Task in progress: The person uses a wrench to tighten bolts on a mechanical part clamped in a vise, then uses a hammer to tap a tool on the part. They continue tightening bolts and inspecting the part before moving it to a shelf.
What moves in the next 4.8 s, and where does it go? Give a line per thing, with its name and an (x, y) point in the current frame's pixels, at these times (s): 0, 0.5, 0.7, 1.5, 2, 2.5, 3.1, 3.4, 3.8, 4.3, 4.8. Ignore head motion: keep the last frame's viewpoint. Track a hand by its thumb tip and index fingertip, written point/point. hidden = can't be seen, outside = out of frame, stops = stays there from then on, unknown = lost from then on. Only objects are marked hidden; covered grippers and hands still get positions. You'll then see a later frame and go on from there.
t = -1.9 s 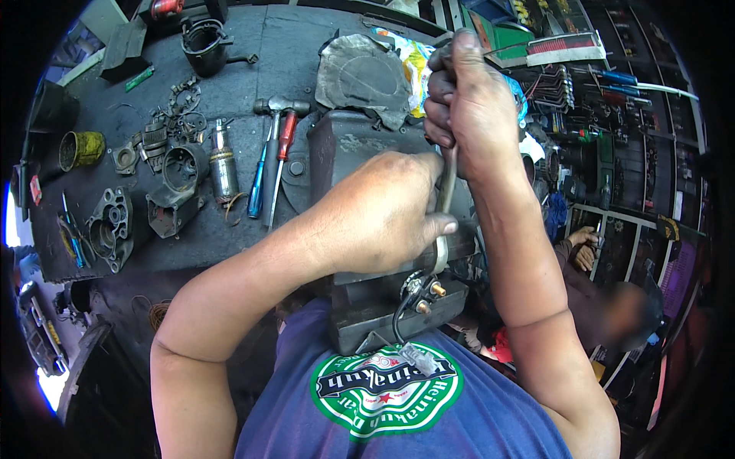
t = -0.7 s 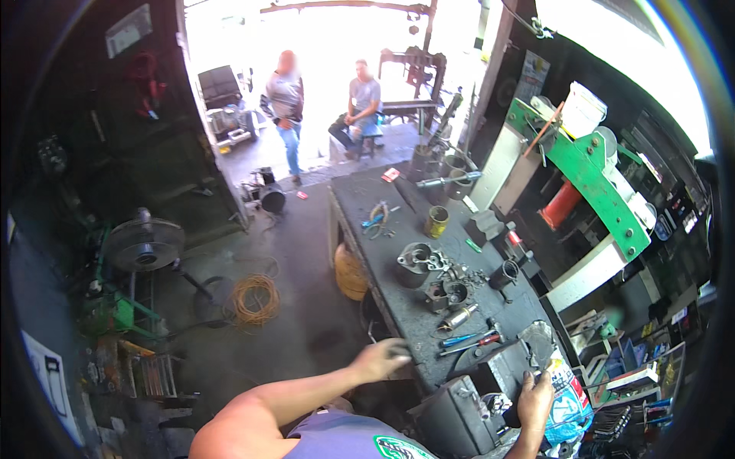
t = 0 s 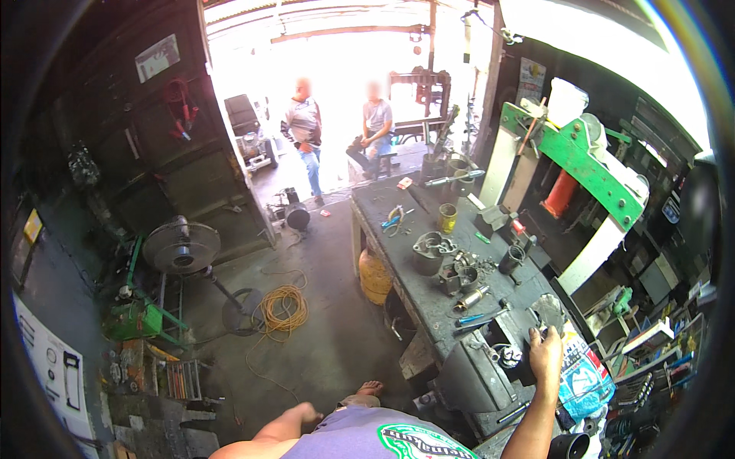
cylindrical starter solenoid with wire and connector: (506, 356) (506, 356) (506, 356) (506, 356) (506, 356) (506, 356) (506, 358) (505, 358) (506, 354) (531, 356) (540, 415)
metal wrench: (543, 334) (552, 352) (526, 396) (523, 427) (524, 385) hidden hidden hidden hidden hidden hidden
small dark metal part: hidden hidden hidden hidden hidden (344, 365) hidden hidden hidden hidden (440, 320)
steel vise handle: (425, 402) (425, 402) hidden hidden hidden hidden (408, 418) (406, 405) (417, 417) (435, 435) (435, 435)
left hand: (322, 416)/(312, 413) (338, 363)/(328, 356) (339, 369)/(333, 363) (382, 348)/(380, 337) (365, 371)/(359, 362) (348, 370)/(343, 363) (406, 427)/(415, 418) (431, 428)/(428, 428) (415, 369)/(446, 383) (383, 366)/(393, 373) (441, 330)/(451, 310)
right hand: (534, 330)/(545, 333) (545, 346)/(550, 349) (523, 387)/(531, 389) (520, 422)/(529, 427) (495, 398)/(502, 392) (511, 388)/(544, 376) (488, 370)/(508, 346) (490, 365)/(509, 344) (493, 358)/(508, 338) (533, 349)/(533, 339) (559, 411)/(547, 397)

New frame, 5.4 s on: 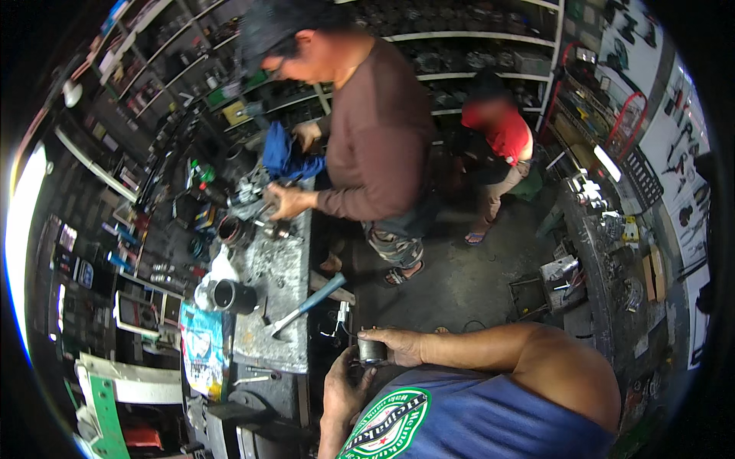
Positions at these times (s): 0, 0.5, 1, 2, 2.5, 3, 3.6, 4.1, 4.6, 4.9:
cylindrical starter solenoid with wire and connector: (371, 348) (440, 284) (437, 218) (476, 151) (480, 124) (465, 127) (410, 97) (362, 90) (313, 91) (281, 92)
small dark metal part: (355, 369) (420, 293) (415, 219) (459, 157) (459, 140) (423, 140) (385, 153) (359, 139) (330, 138) (315, 138)
left hand: (375, 371)/(356, 349) (432, 298)/(425, 278) (423, 226)/(424, 210) (469, 160)/(461, 156) (469, 142)/(464, 140) (432, 141)/(427, 139) (393, 152)/(385, 152) (366, 134)/(357, 141) (339, 137)/(333, 146) (318, 131)/(315, 140)
right hand: (359, 334)/(359, 341) (434, 274)/(423, 277) (438, 209)/(433, 217) (467, 152)/(467, 157) (471, 135)/(476, 124) (457, 139)/(461, 128) (406, 109)/(409, 100) (363, 100)/(360, 94) (310, 88)/(307, 98) (278, 84)/(275, 99)

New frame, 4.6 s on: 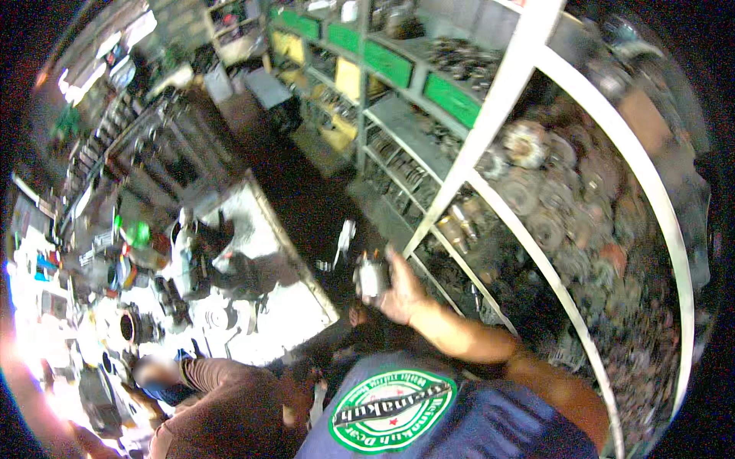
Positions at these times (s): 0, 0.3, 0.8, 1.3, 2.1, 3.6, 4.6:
cylindrical starter solenoid with wire and connector: (371, 278) (341, 200) (340, 210) (343, 161) (391, 208) hidden (247, 64)
small dark metal part: (304, 360) (293, 332) (288, 287) (286, 184) hidden hidden (214, 88)
left hand: (317, 367)/(306, 357) (307, 332)/(298, 325) (298, 280)/(288, 276) (296, 179)/(292, 180) unknown
right hand: (391, 245)/(363, 260) (365, 161)/(332, 183) (325, 202)/(330, 209) (332, 161)/(336, 168) (386, 175)/(386, 183) (335, 99)/(331, 105) (252, 56)/(243, 64)

